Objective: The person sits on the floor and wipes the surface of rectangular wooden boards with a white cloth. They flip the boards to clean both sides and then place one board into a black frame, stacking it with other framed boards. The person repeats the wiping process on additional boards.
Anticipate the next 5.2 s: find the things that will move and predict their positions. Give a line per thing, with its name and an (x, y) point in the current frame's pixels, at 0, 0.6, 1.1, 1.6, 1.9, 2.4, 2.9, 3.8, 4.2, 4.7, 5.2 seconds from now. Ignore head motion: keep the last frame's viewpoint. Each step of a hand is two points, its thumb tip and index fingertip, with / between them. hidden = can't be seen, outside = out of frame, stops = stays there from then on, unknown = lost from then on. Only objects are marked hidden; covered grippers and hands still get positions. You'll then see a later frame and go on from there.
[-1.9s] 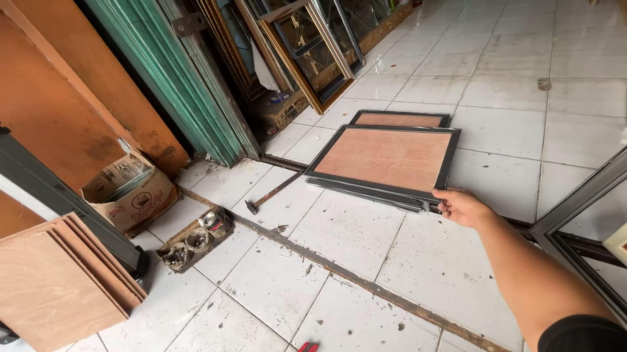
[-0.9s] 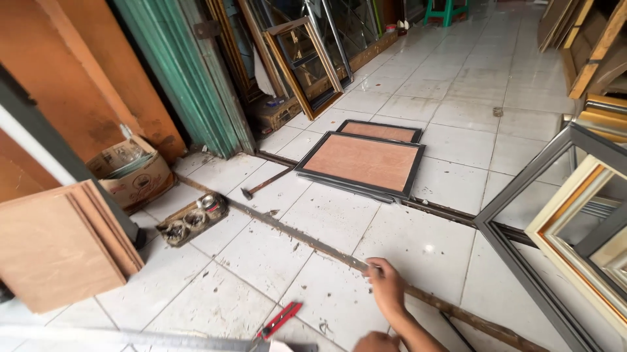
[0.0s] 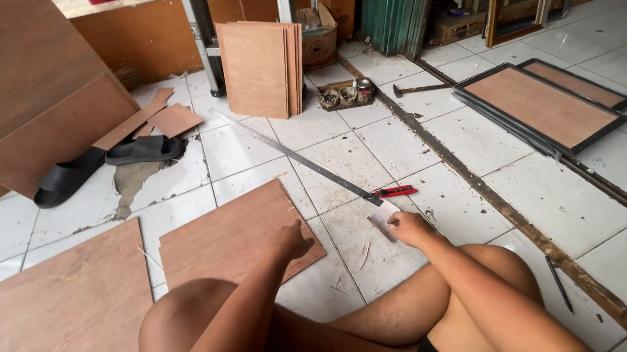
small rectangular plywood board: (238, 238) (238, 238) (264, 205) (249, 189) (248, 177) (297, 154) (289, 189) (303, 215) (315, 215) (320, 214) (326, 214)
small white cloth-like sanding sheet: (384, 217) (391, 213) (379, 200) (367, 187) (350, 174) (361, 83) (313, 97) (321, 135) (335, 148) (283, 155) (274, 154)
left hand: (310, 241)/(294, 226) (316, 258)/(315, 219) (310, 213)/(317, 193) (299, 184)/(312, 185) (303, 157)/(300, 156) (245, 127)/(251, 142) (250, 152)/(244, 145) (267, 170)/(259, 166) (284, 175)/(280, 169) (284, 178)/(282, 175) (282, 179)/(280, 177)
right hand: (392, 227)/(389, 224) (333, 230)/(338, 222) (361, 204)/(372, 198) (364, 199)/(365, 201) (351, 190)/(348, 163) (360, 114)/(360, 80) (296, 111)/(282, 100) (310, 148)/(301, 127) (328, 158)/(321, 139) (287, 168)/(270, 151) (287, 163)/(266, 148)

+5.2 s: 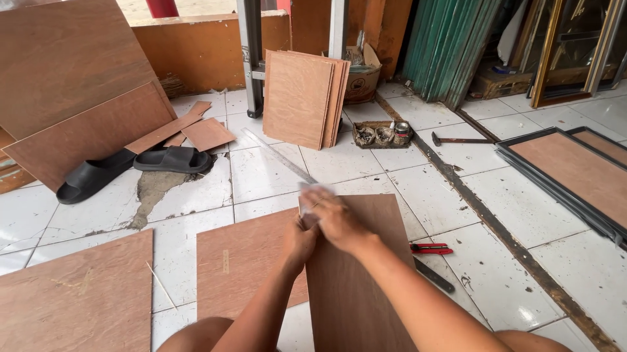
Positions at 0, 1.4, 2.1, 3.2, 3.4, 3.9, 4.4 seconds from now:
small rectangular plywood board: (360, 276) (334, 268) (336, 258) (340, 237) (357, 235) (350, 245) (259, 244)
small white cloth-like sanding sheet: (313, 201) (259, 201) (305, 198) (420, 251) (424, 237) (394, 224) (299, 297)
left hand: (315, 227)/(311, 223) (228, 244)/(244, 247) (268, 218)/(281, 223) (370, 349)/(361, 279) (329, 263)/(337, 243) (307, 273)/(306, 258) (263, 286)/(263, 278)
right hand: (326, 213)/(306, 194) (272, 228)/(250, 198) (308, 219)/(301, 196) (405, 265)/(414, 253) (416, 245)/(409, 235) (396, 252)/(394, 224) (316, 311)/(292, 292)

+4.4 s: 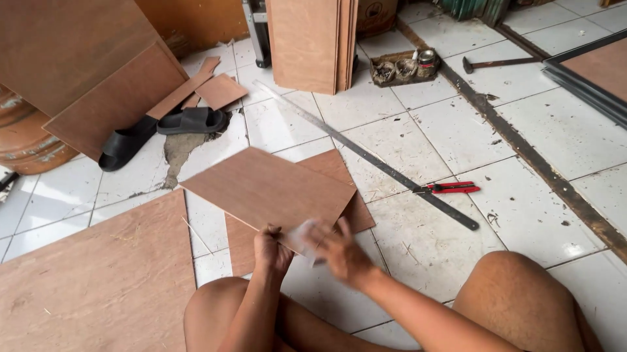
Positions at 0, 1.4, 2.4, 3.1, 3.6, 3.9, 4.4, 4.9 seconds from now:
small rectangular plywood board: (270, 192) (282, 191) (284, 195) (285, 197) (284, 194) (285, 193) (290, 183) (305, 211)
small white cloth-like sanding sheet: (307, 239) (327, 222) (357, 205) (322, 234) (293, 258) (322, 226) (388, 191) (396, 160)
left hand: (277, 230)/(277, 222) (276, 217)/(275, 224) (272, 219)/(276, 226) (275, 220)/(277, 227) (277, 219)/(279, 225) (275, 217)/(276, 225) (346, 209)/(343, 155) (369, 152)/(362, 155)
right hand: (325, 250)/(300, 234) (317, 220)/(316, 235) (353, 215)/(354, 195) (321, 251)/(306, 229) (313, 265)/(285, 251) (323, 239)/(315, 223) (374, 193)/(370, 203) (391, 169)/(394, 147)

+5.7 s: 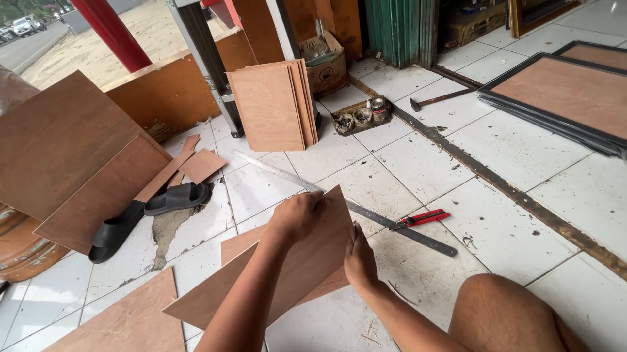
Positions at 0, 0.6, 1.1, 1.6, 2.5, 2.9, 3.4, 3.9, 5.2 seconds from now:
small rectangular plywood board: (274, 266) (272, 267) (273, 267) (272, 275) (275, 275) (288, 268) (289, 265) (295, 273) (298, 272)
small white cloth-like sanding sheet: (344, 194) (340, 185) (368, 201) (352, 193) (358, 193) (367, 227) (367, 233) (267, 297) (286, 257)
left hand: (322, 201)/(320, 206) (325, 201)/(321, 208) (318, 199)/(319, 203) (339, 195)/(330, 201) (345, 200)/(339, 202) (333, 203)/(323, 198) (239, 281)/(209, 301) (242, 294)/(247, 291) (239, 271)/(231, 252)
right hand: (350, 240)/(353, 223) (338, 197)/(340, 175) (363, 207)/(367, 198) (356, 204)/(350, 183) (354, 198)/(341, 189) (361, 229)/(355, 226) (363, 244)/(362, 252) (270, 317)/(255, 297) (265, 277)/(262, 264)

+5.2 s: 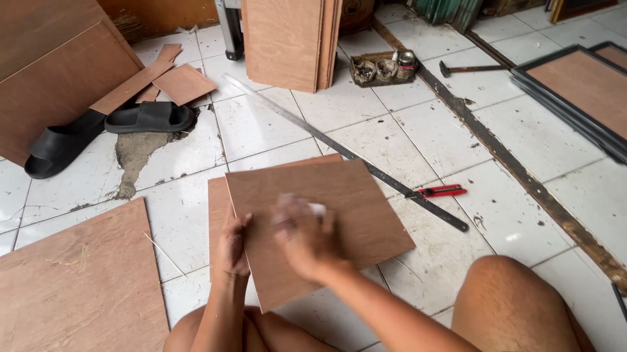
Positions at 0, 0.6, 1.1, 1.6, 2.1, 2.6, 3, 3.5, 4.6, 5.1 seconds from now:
small rectangular plywood board: (315, 230) (285, 227) (279, 221) (281, 224) (295, 231) (258, 212) (254, 210) (263, 215) (270, 226) (273, 219)
small white cloth-like sanding sheet: (308, 212) (342, 173) (337, 168) (308, 174) (280, 178) (327, 185) (335, 204) (363, 203) (317, 224) (345, 202)
left hand: (251, 221)/(237, 196) (219, 200)/(227, 199) (208, 187)/(228, 180) (205, 190)/(215, 181) (183, 210)/(219, 202) (192, 209)/(200, 201) (193, 213)/(175, 193) (202, 208)/(200, 196) (138, 225)/(174, 201) (204, 217)/(187, 193)
right hand: (282, 231)/(277, 216) (318, 166)/(328, 158) (314, 156)/(326, 148) (289, 183)/(295, 166) (252, 185)/(256, 173) (307, 190)/(310, 175) (313, 212)/(306, 194) (342, 207)/(344, 194) (304, 230)/(303, 212) (349, 189)/(354, 180)

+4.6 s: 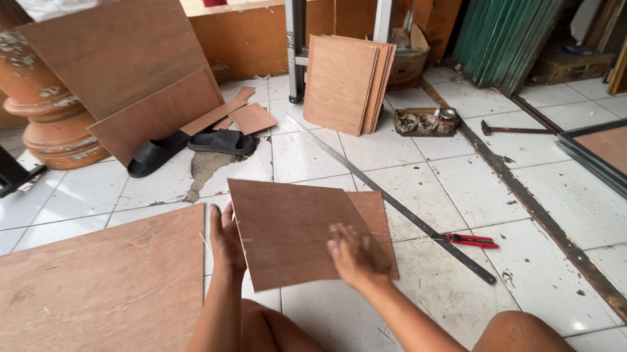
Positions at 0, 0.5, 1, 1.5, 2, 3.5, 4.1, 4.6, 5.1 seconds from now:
small rectangular plywood board: (304, 233) (308, 232) (313, 227) (312, 230) (316, 228) (315, 220) stops
small white cloth-like sanding sheet: (343, 238) (372, 228) (387, 236) (387, 249) (366, 240) (273, 187) (289, 174) hidden hidden
left hand: (211, 209)/(236, 200) (253, 219)/(244, 199) (262, 212)/(249, 192) (261, 216)/(248, 195) (260, 208)/(250, 194) (250, 193)/(267, 194) (261, 193)/(258, 187) (270, 196)/(261, 183) (271, 198)/(266, 185)
right hand: (331, 240)/(332, 227) (377, 216)/(383, 210) (374, 224)/(387, 218) (360, 242)/(365, 226) (326, 241)/(339, 223) (261, 189)/(264, 176) (277, 173)/(285, 160) (293, 179)/(280, 169) (299, 178)/(290, 167)

